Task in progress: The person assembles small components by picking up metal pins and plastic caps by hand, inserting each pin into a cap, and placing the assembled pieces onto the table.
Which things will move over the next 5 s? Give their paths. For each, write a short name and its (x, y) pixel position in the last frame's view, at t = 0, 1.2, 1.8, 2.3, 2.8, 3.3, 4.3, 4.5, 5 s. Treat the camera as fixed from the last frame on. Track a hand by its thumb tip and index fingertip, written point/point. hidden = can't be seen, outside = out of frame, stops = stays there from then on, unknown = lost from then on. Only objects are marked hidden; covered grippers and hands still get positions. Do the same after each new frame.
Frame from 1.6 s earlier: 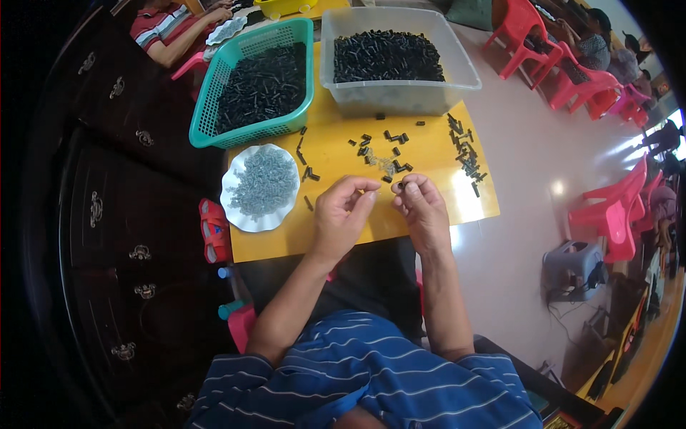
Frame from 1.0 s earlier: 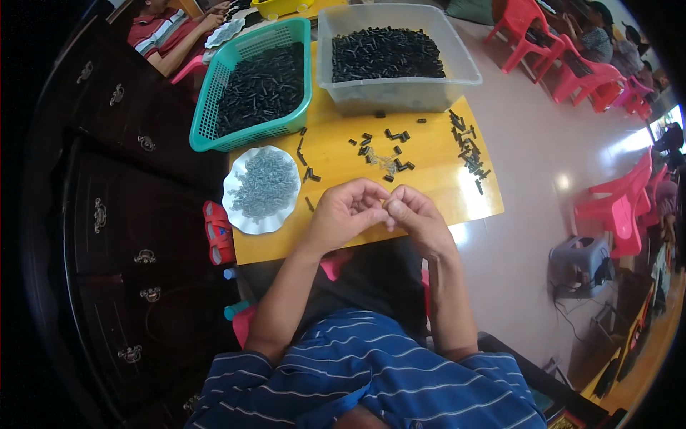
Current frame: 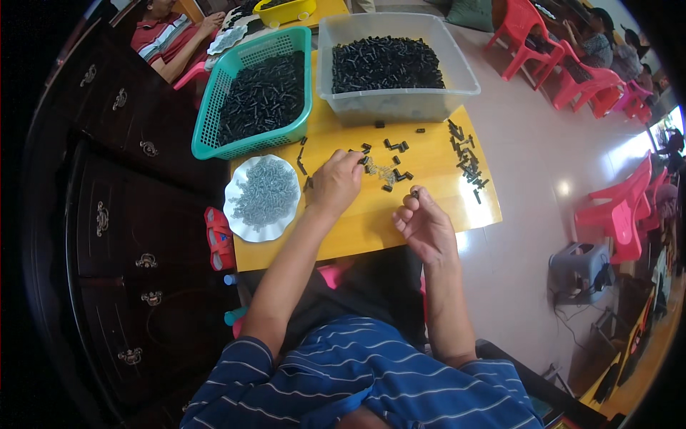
black plastic cap: (415, 194) (399, 196) (384, 207) (383, 209) (379, 211) (376, 211) (371, 208) (371, 209) hidden
small black plastic tip: (363, 160) hidden (376, 205) (379, 209) (377, 212) (376, 204) (369, 208) hidden hidden
left hand: (358, 163)/(360, 152) (354, 188)/(355, 179) (370, 203)/(372, 195) (370, 206)/(374, 198) (367, 206)/(374, 200) (376, 217)/(382, 180) (377, 210)/(375, 196) (371, 212)/(374, 197) (359, 233)/(364, 220)
right hand: (426, 187)/(416, 189) (410, 190)/(403, 192) (395, 197)/(389, 203) (392, 200)/(388, 206) (388, 201)/(382, 209) (385, 200)/(372, 207) (390, 199)/(370, 201) (388, 202)/(369, 204) (369, 217)/(363, 233)

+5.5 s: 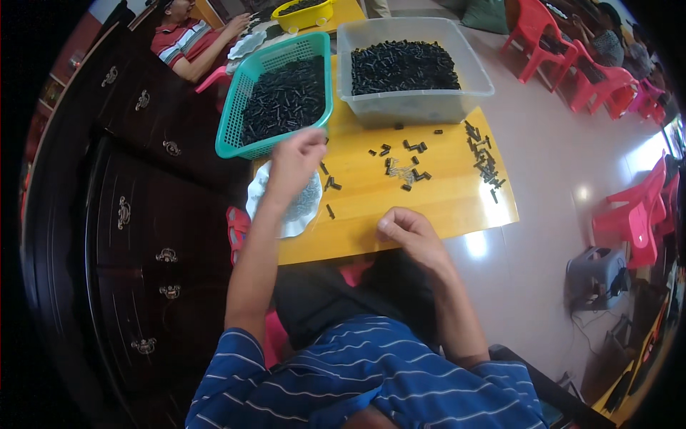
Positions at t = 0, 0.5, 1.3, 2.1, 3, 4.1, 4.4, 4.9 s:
left hand: (321, 145)/(320, 128) (388, 150)/(390, 146) (393, 149)/(390, 147) (366, 160)/(367, 152) (381, 150)/(377, 148) (400, 187)/(401, 183) (391, 193)/(392, 188) (392, 206)/(394, 199)
right hand: (381, 220)/(382, 231) (377, 221)/(379, 230) (378, 222)/(379, 230) (378, 223)/(381, 230) (377, 222)/(381, 230) (370, 243)/(374, 249) (391, 213)/(392, 219) (404, 200)/(402, 199)

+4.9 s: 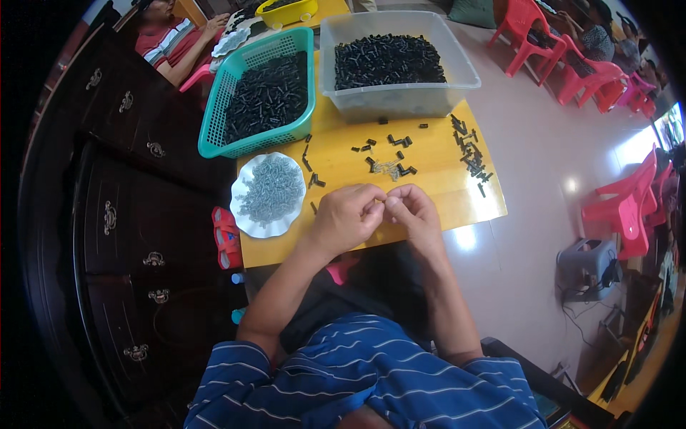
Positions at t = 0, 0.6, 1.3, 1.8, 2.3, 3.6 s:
small black plastic tip: (355, 149) (355, 149) (355, 149) hidden hidden (381, 193)
left hand: (377, 202)/(379, 195) (373, 197)/(376, 190) (354, 155)/(355, 140) (341, 159)/(345, 150) (353, 190)/(360, 185) (374, 206)/(378, 181)

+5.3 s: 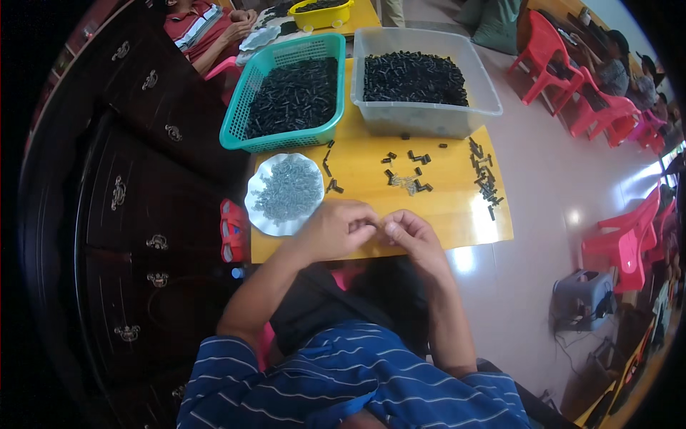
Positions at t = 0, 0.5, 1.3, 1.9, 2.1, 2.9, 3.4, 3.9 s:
left hand: (372, 225)/(379, 214) (376, 190)/(384, 176) (408, 202)/(411, 195) (402, 210)/(404, 207) (399, 206)/(404, 202) (389, 212)/(392, 197) (384, 231)/(387, 217) (376, 222)/(372, 223)
right hand: (390, 224)/(384, 225) (381, 231)/(381, 235) (363, 255)/(367, 261) (366, 249)/(368, 256) (369, 243)/(370, 251) (399, 214)/(397, 230) (396, 218)/(390, 232) (388, 225)/(386, 231)

